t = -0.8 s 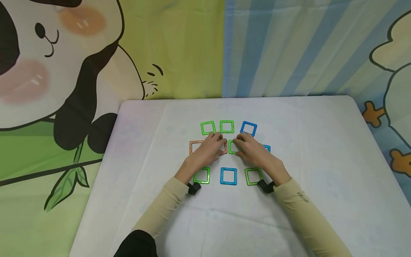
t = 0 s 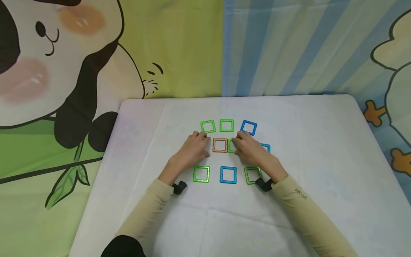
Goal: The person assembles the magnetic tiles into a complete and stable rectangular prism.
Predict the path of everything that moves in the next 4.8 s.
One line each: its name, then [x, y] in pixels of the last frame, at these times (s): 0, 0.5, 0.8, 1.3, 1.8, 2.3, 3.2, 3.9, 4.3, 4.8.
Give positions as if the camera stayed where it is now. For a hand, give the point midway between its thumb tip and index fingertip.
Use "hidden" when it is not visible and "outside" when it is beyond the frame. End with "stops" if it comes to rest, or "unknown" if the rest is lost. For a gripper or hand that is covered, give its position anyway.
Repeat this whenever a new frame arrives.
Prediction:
orange and purple square magnetic tile: [197, 146] [197, 146] [197, 146] [198, 144] [201, 143] [205, 142] [212, 141] stops
left hand: [208, 147] [199, 147] [198, 148] [201, 146] [203, 142] [206, 141] [211, 140] [213, 134] stops
right hand: [231, 146] [231, 146] [231, 147] [231, 146] [231, 147] [231, 146] [231, 146] [232, 145] [231, 146] [228, 164]

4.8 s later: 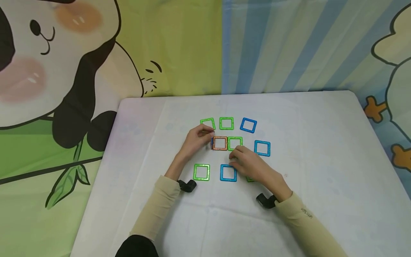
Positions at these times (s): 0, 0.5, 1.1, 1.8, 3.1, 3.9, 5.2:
blue square magnetic tile: [229, 173] [229, 173] [230, 171] [227, 163] [220, 150] stops
right hand: [228, 162] [226, 169] [227, 165] [224, 158] [218, 147] [218, 147] [245, 159]

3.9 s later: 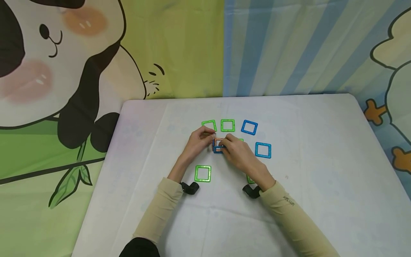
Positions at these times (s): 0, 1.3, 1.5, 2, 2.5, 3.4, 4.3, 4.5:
green square magnetic tile: [255, 176] [255, 176] [255, 176] [255, 176] [255, 174] [250, 165] [241, 155] [239, 153]
right hand: [219, 148] [246, 160] [248, 163] [251, 168] [250, 167] [245, 159] [236, 151] [235, 149]

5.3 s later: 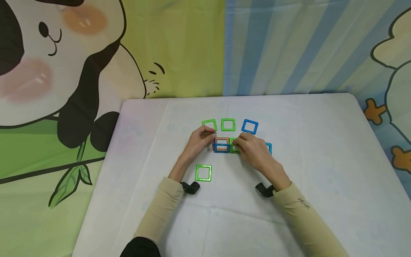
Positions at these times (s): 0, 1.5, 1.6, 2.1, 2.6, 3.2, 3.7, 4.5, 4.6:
blue square magnetic tile: [264, 149] [264, 149] [264, 149] [262, 147] [258, 146] [253, 143] [250, 143] stops
right hand: [233, 145] [259, 150] [260, 149] [258, 146] [254, 145] [249, 142] [248, 141] stops

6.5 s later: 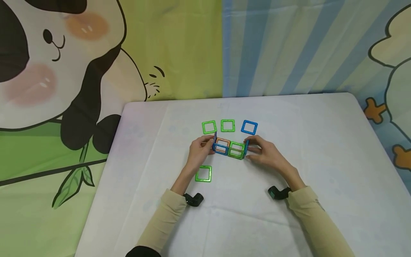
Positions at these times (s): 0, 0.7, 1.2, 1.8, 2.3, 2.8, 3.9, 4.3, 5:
green square magnetic tile: [237, 149] [233, 157] [228, 161] [224, 163] stops
orange and purple square magnetic tile: [215, 140] [219, 137] [223, 137] stops
green square magnetic tile: [236, 153] [227, 161] [221, 163] [217, 162] stops
blue square magnetic tile: [246, 148] [239, 163] [231, 168] [224, 170] stops
blue square magnetic tile: [249, 127] [249, 127] [249, 127] [249, 127] [249, 127] [249, 127] [249, 128] [250, 130] [247, 137]
right hand: [245, 150] [242, 165] [235, 173] [229, 176] [238, 158] [247, 135] [247, 126] [249, 128] [243, 137]

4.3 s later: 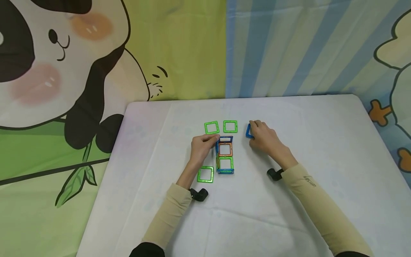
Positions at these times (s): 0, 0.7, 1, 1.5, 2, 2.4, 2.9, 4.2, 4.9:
blue square magnetic tile: [252, 131] [249, 138] [247, 141] [241, 143] [236, 145] stops
right hand: [251, 129] [246, 139] [244, 140] [239, 144] [235, 145] [234, 146] [233, 146] [231, 130] [227, 128]

